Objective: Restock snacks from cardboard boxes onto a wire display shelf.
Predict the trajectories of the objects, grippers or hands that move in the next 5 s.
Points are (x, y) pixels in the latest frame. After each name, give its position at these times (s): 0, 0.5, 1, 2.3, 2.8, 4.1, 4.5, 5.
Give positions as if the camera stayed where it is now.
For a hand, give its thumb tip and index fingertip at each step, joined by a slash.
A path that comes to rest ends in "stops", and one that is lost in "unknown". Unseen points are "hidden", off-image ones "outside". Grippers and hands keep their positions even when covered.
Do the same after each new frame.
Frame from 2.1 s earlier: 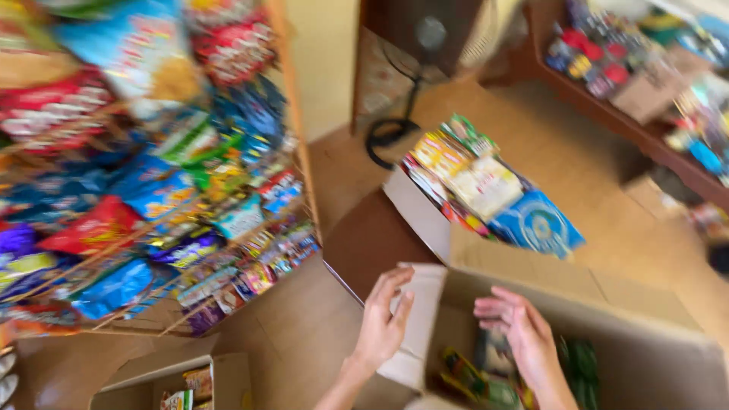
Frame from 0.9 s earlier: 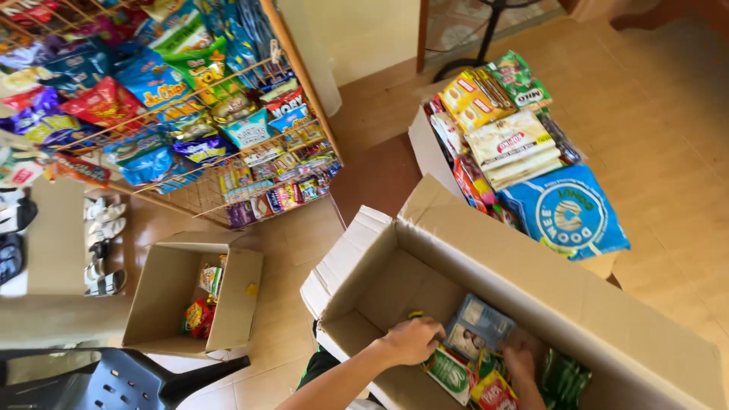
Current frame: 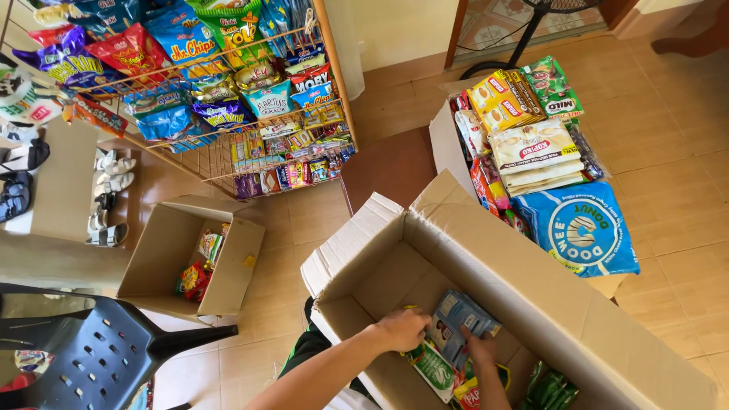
light blue sachet strip: (460, 326) (459, 333) (461, 325) (451, 336) (465, 319) (449, 293) (434, 267) (434, 287)
left hand: (423, 335)/(428, 330) (426, 324)/(429, 311) (447, 321)/(439, 289) (407, 308)/(445, 281) (434, 323)/(444, 294) (421, 235)/(443, 222) (405, 220)/(429, 206) (397, 220)/(416, 211)
right hand: (463, 326)/(470, 326) (471, 335)/(480, 323) (485, 334)/(485, 321) (509, 342)/(506, 331) (515, 343)/(514, 336) (503, 361)/(490, 356) (429, 372)/(442, 331) (452, 378)/(469, 364)

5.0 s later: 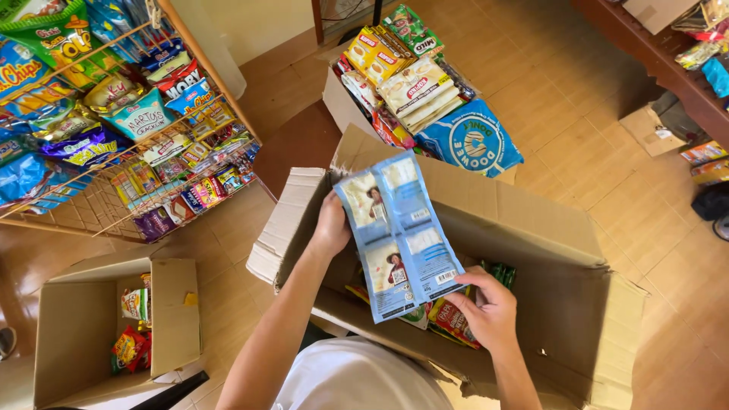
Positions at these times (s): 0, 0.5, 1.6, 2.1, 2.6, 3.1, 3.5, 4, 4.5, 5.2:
light blue sachet strip: (400, 237) (419, 261) (395, 224) stops
stack of cream Kopiko Blanca coffee sachets: (418, 93) (418, 93) (418, 93) (418, 93) (438, 113) (439, 113) (444, 147) (412, 283) (398, 255) (419, 256)
left hand: (348, 188)/(361, 175) (389, 306)/(415, 247) (391, 236)/(399, 225) (385, 133)/(393, 124) (406, 139)/(403, 105) (411, 145)/(410, 130) (383, 132)/(392, 125) (383, 266)/(379, 249) (378, 259)/(375, 255) (403, 268)/(409, 238)
right hand: (446, 299)/(456, 279) (450, 257)/(460, 248) (441, 242)/(444, 237) (431, 148)/(431, 146) (427, 125)/(430, 132) (434, 127)/(440, 123) (462, 174)/(469, 161) (424, 295)/(423, 281) (403, 286)/(398, 261) (431, 270)/(422, 260)

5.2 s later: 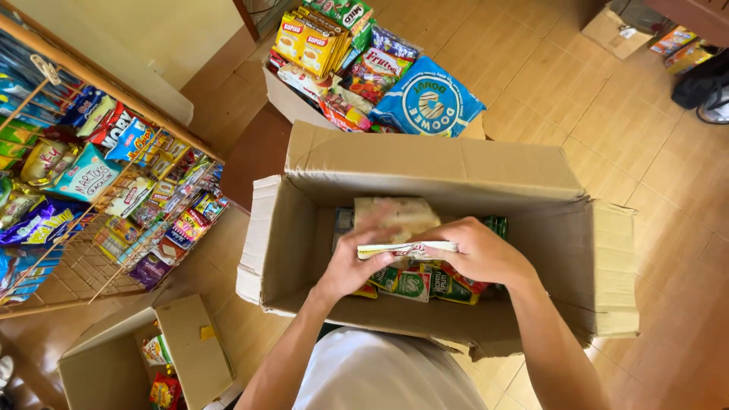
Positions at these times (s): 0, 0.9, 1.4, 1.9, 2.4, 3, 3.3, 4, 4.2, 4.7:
stack of cream Kopiko Blanca coffee sachets: (404, 241) (386, 218) (393, 249) (396, 264) (413, 240) (413, 249) (407, 244) (413, 250) (417, 253) (414, 239)
left hand: (393, 256)/(392, 221) (349, 209)/(363, 211) (365, 238)/(359, 229) (375, 252)/(380, 249) (387, 239)/(392, 233) (389, 239)/(380, 239) (381, 235)/(365, 232) (389, 257)/(377, 232) (399, 264)/(390, 240) (385, 250)/(387, 228)
right hand: (423, 249)/(412, 240) (412, 259)/(409, 245) (428, 233)/(412, 229) (430, 241)/(421, 235) (432, 301)/(420, 275) (451, 241)/(423, 239) (428, 258)/(424, 240) (431, 262)/(429, 242) (432, 265)/(435, 234) (436, 276)/(428, 259)

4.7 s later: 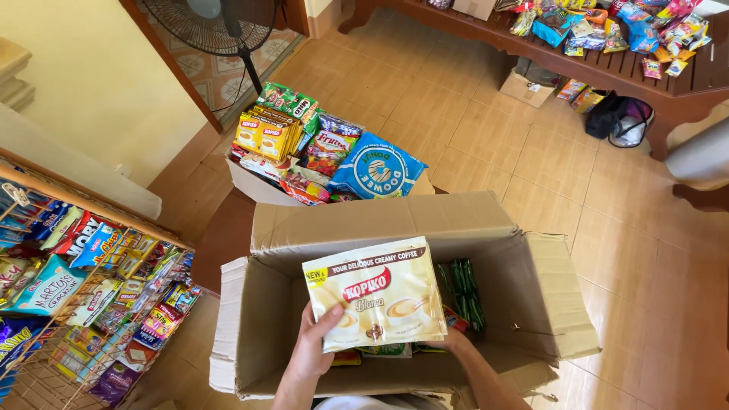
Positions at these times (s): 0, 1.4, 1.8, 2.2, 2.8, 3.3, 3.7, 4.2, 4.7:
stack of cream Kopiko Blanca coffee sachets: (375, 294) (366, 291) (369, 290) (367, 291) (367, 290) (361, 287) (366, 294) (363, 282) (363, 288)
left hand: (342, 308)/(344, 287) (334, 296)/(320, 288) (344, 299)/(344, 292) (339, 295)/(349, 292) (355, 305)/(349, 285) (347, 305)/(342, 285) (353, 312)/(345, 287) (345, 308)/(344, 279) (347, 307)/(342, 286)
right hand: (408, 329)/(400, 313) (390, 301)/(389, 278) (390, 299)/(394, 272) (387, 300)/(391, 275) (391, 297)/(396, 268) (409, 287)/(403, 270) (409, 341)/(404, 324) (402, 322)/(398, 303) (419, 274)/(393, 282)

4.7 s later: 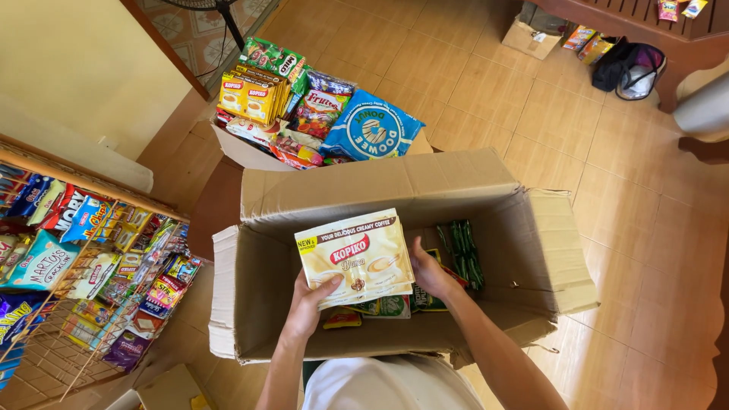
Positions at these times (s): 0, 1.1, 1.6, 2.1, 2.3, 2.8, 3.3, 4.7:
stack of cream Kopiko Blanca coffee sachets: (355, 259) (350, 275) (339, 260) (333, 260) (340, 267) (367, 280) (393, 269) (353, 289)
left hand: (338, 279)/(333, 258) (316, 271)/(339, 268) (303, 264)/(323, 255) (281, 265)/(306, 250) (296, 269)/(319, 259) (340, 273)/(341, 263) (315, 249)/(313, 232) (319, 294)/(285, 267)
right hand: (413, 242)/(387, 251) (387, 283)/(382, 261) (406, 249)/(391, 252) (402, 269)/(397, 270) (412, 249)/(398, 253) (400, 274)/(394, 241) (426, 271)/(407, 264) (375, 265)/(367, 257)

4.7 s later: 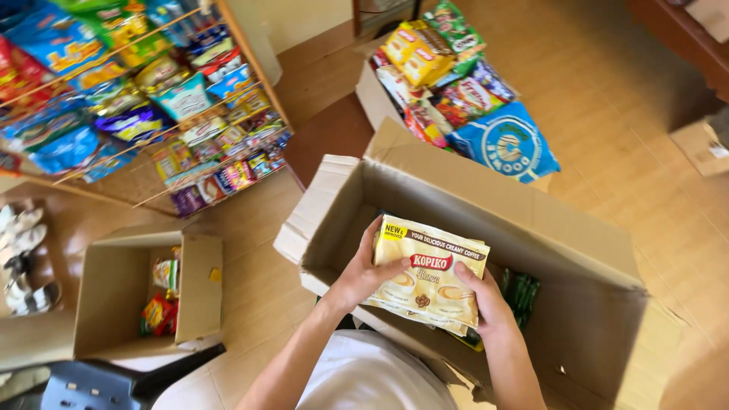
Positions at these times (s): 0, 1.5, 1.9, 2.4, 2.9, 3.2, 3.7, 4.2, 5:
stack of cream Kopiko Blanca coffee sachets: (428, 274) (220, 263) (248, 240) (243, 214) (226, 171) (216, 158) (214, 141) (227, 135) (225, 140)
left hand: (407, 261)/(381, 219) (186, 262)/(169, 245) (229, 242)/(224, 230) (231, 220)/(219, 205) (217, 190)/(192, 177) (211, 172)/(187, 161) (210, 153)/(188, 149) (217, 142)/(196, 135) (213, 146)/(195, 142)
right hand: (460, 267)/(449, 254) (236, 255)/(245, 246) (256, 249)/(258, 221) (255, 218)/(250, 192) (245, 172)/(246, 154) (231, 160)/(234, 140) (230, 142)/(227, 124) (238, 137)/(240, 122) (233, 139)/(234, 120)

